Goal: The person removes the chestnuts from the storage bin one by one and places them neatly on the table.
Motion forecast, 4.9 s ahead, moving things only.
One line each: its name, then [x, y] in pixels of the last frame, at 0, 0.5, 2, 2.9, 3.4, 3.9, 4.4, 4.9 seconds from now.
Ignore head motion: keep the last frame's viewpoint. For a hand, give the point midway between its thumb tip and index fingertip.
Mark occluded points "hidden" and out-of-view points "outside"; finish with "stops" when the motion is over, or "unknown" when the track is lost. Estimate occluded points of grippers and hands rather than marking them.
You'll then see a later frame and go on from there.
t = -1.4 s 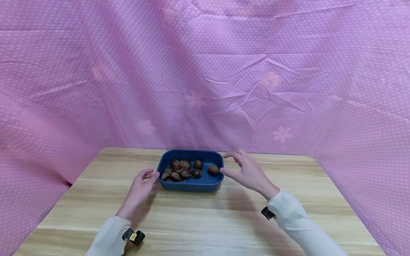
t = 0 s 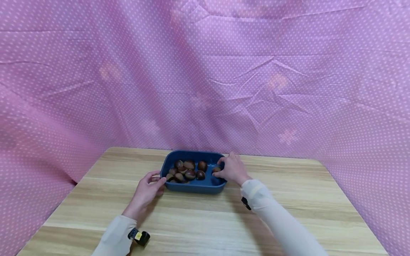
brown chestnut: [217, 171] [216, 170] [217, 162] [241, 162] [241, 168] stops
right hand: [212, 170] [214, 171] [215, 164] [237, 164] [239, 169] [237, 170] [237, 166] [222, 154]

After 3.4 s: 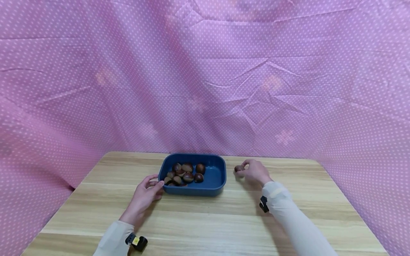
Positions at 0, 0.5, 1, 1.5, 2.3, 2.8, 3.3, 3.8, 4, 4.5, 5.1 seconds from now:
brown chestnut: [188, 178] [188, 178] [188, 178] [188, 178] [188, 178] [188, 178] [188, 178] [188, 179] [186, 178] [189, 173] [205, 164]
right hand: [236, 170] [235, 172] [234, 167] [219, 156] [192, 169] [188, 174] [188, 177] [186, 179] [185, 177] [188, 172] [203, 166]

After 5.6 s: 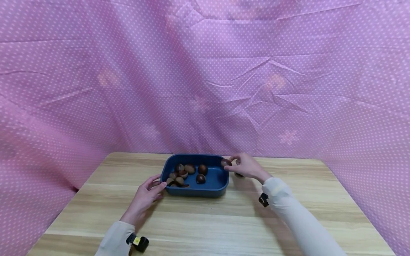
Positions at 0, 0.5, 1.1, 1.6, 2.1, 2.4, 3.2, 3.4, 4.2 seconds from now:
brown chestnut: [226, 164] [244, 164] [253, 170] [254, 172] stops
right hand: [223, 166] [240, 166] [251, 171] [251, 174] [250, 170] [245, 162] [201, 156] [189, 163] [179, 169]

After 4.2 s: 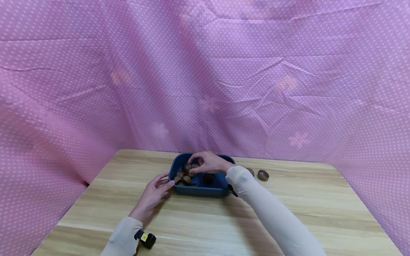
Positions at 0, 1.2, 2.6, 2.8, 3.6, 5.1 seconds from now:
brown chestnut: [187, 179] [187, 179] [185, 173] [185, 171] [217, 160] [276, 168]
right hand: [187, 167] [182, 172] [181, 174] [182, 172] [214, 162] [272, 171]

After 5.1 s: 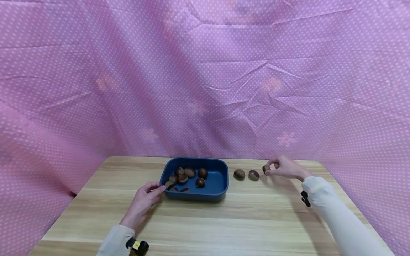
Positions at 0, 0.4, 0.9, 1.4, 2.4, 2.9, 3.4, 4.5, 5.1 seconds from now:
brown chestnut: [202, 173] [202, 173] [202, 173] [202, 173] [202, 173] [202, 173] [202, 172] [200, 170] [209, 162]
right hand: [262, 171] [261, 175] [261, 175] [260, 170] [203, 163] [200, 169] [202, 174] [199, 172] [207, 164]

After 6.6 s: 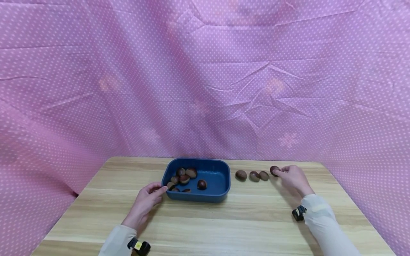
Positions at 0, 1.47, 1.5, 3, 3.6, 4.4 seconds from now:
right hand: [272, 172] [274, 175] [273, 174] [200, 176] [199, 182] [197, 184]

